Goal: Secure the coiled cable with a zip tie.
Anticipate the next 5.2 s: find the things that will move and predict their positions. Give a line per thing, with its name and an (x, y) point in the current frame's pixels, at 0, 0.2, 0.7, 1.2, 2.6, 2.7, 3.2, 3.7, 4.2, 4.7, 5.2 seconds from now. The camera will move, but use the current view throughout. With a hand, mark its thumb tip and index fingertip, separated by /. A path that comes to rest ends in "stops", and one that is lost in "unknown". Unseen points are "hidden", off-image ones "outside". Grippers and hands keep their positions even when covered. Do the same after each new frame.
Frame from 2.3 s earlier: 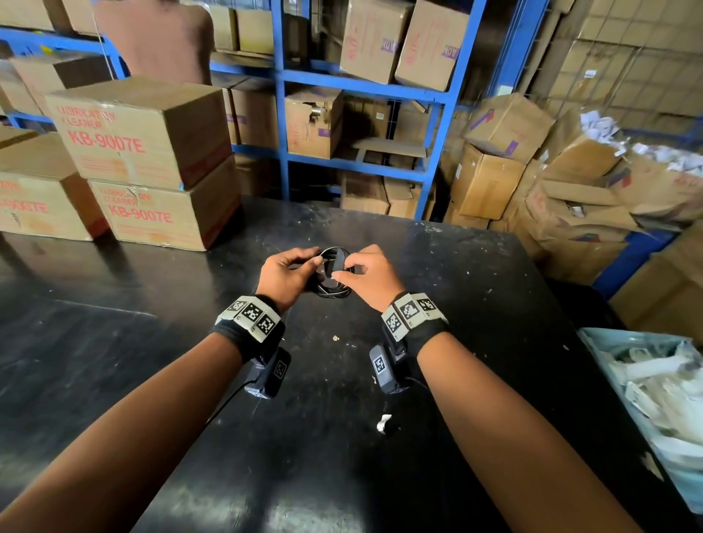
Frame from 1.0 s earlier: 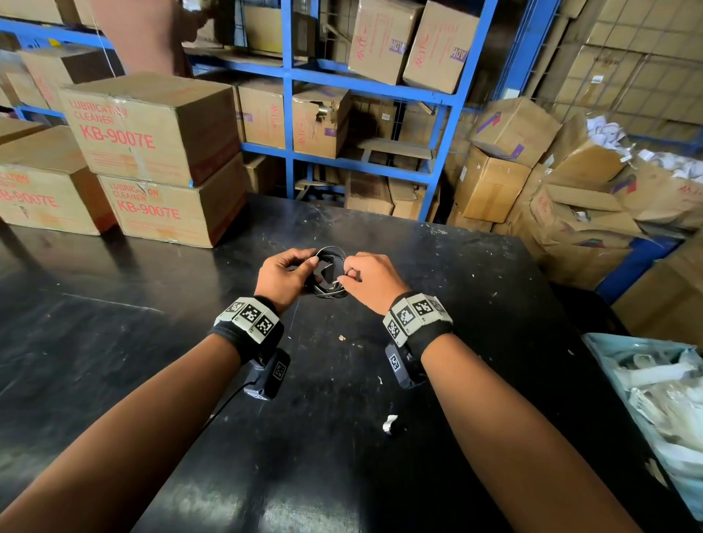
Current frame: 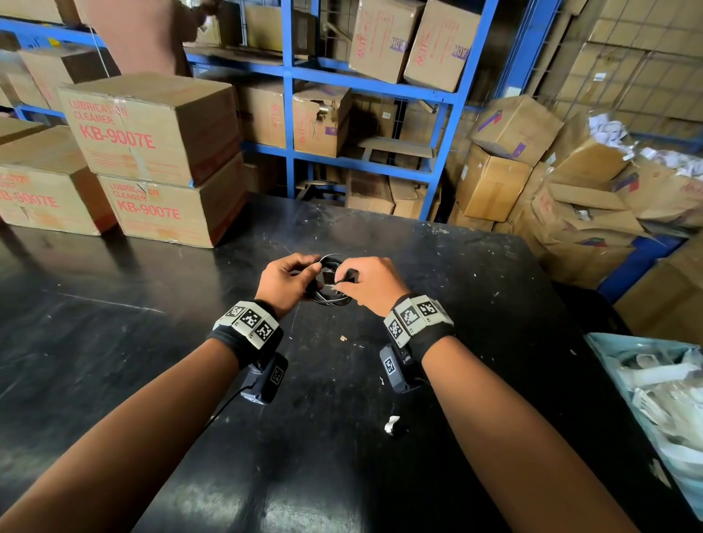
coiled black cable: (330, 279) (333, 283) (331, 288) (332, 285) (332, 302) (330, 300) (331, 297) (331, 297) (333, 303) stops
left hand: (319, 266)/(322, 259) (322, 268)/(324, 261) (321, 271)/(324, 265) (320, 270)/(323, 263) (324, 284)/(333, 278) (321, 284)/(330, 276) (324, 279)/(330, 271) (322, 280)/(328, 267) (325, 287)/(334, 270) (329, 291)/(340, 278) (327, 290)/(335, 271)
right hand: (339, 284)/(338, 283) (336, 284)/(335, 284) (337, 292)/(335, 291) (338, 281)/(342, 282) (335, 296)/(332, 295) (337, 296)/(332, 294) (343, 272)/(342, 274) (340, 268)/(341, 269) (344, 273)/(347, 278) (342, 275)/(350, 280) (344, 272)/(342, 270)

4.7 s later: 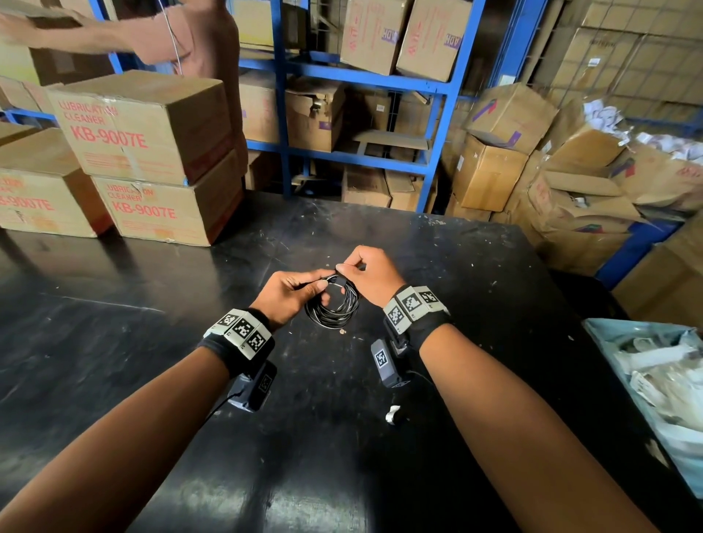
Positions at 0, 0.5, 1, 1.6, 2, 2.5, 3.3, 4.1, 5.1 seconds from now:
coiled black cable: (332, 301) (331, 297) (335, 295) (339, 293) (337, 296) (329, 303) (347, 294) (351, 296) (377, 312)
black cable tie strap: (337, 273) (337, 270) (339, 269) (341, 269) (342, 273) (341, 282) (352, 314) (358, 315) (379, 335)
left hand: (325, 284)/(336, 271) (323, 282)/(330, 264) (327, 278)/(332, 264) (329, 280)/(335, 265) (330, 281)/(333, 268) (333, 280)/(320, 277) (337, 280)/(340, 263) (340, 279)/(348, 270) (367, 300)/(370, 286)
right hand: (338, 267)/(345, 272) (339, 264)/(338, 263) (345, 261)/(345, 266) (351, 258)/(350, 264) (353, 262)/(352, 269) (342, 293)/(339, 278) (358, 280)/(354, 266) (361, 287)/(359, 268) (387, 304)/(383, 290)

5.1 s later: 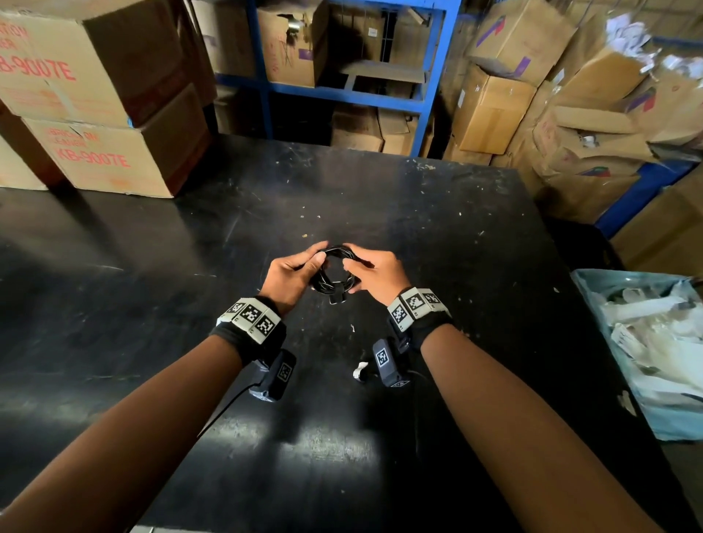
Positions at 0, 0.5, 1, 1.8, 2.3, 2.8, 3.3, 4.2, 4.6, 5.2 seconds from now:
coiled black cable: (335, 270) (332, 299) (322, 312) (308, 250) (294, 234) (290, 232) (289, 236) (295, 241) stops
black cable tie strap: (337, 295) (328, 324) (315, 338) (305, 275) (293, 260) (291, 260) (291, 265) (295, 268) (289, 269) (287, 270)
black cable tie strap with white tab: (362, 371) (363, 370) (353, 365) (334, 234) (310, 214) (304, 219) (303, 221) (307, 224) (298, 222) (304, 220)
left hand: (322, 257)/(326, 242) (323, 283)/(329, 273) (314, 295)/(322, 286) (297, 230)/(303, 222) (283, 214)/(290, 204) (281, 214)/(286, 204) (278, 216)/(286, 214) (284, 221)/(296, 212) (282, 221)/(292, 212) (283, 229)/(295, 214)
right hand: (348, 261)/(344, 245) (365, 352)/(369, 358) (357, 365)/(354, 365) (340, 234)/(328, 214) (313, 219)/(312, 218) (303, 227)/(310, 226) (300, 231)/(310, 231) (304, 232)/(312, 231) (305, 218)/(308, 217) (309, 220)/(308, 221)

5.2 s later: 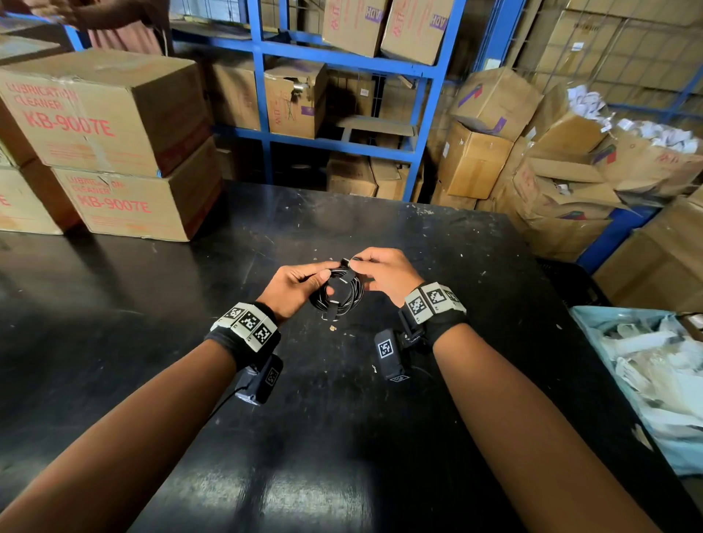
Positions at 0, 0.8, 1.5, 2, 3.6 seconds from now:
coiled black cable: (335, 290) (338, 292) (339, 296) (340, 297) (381, 318)
black cable tie strap: (330, 313) (330, 308) (332, 316) (332, 319) (381, 343)
black cable tie strap with white tab: (344, 266) (347, 270) (348, 271) (351, 274) (392, 302)
left hand: (327, 274)/(336, 261) (329, 279)/(339, 263) (329, 281)/(340, 269) (331, 279)/(336, 276) (304, 403)/(317, 398)
right hand: (349, 266)/(349, 267) (352, 272)/(358, 266) (351, 268)/(358, 276) (353, 270)/(355, 279) (397, 313)/(399, 304)

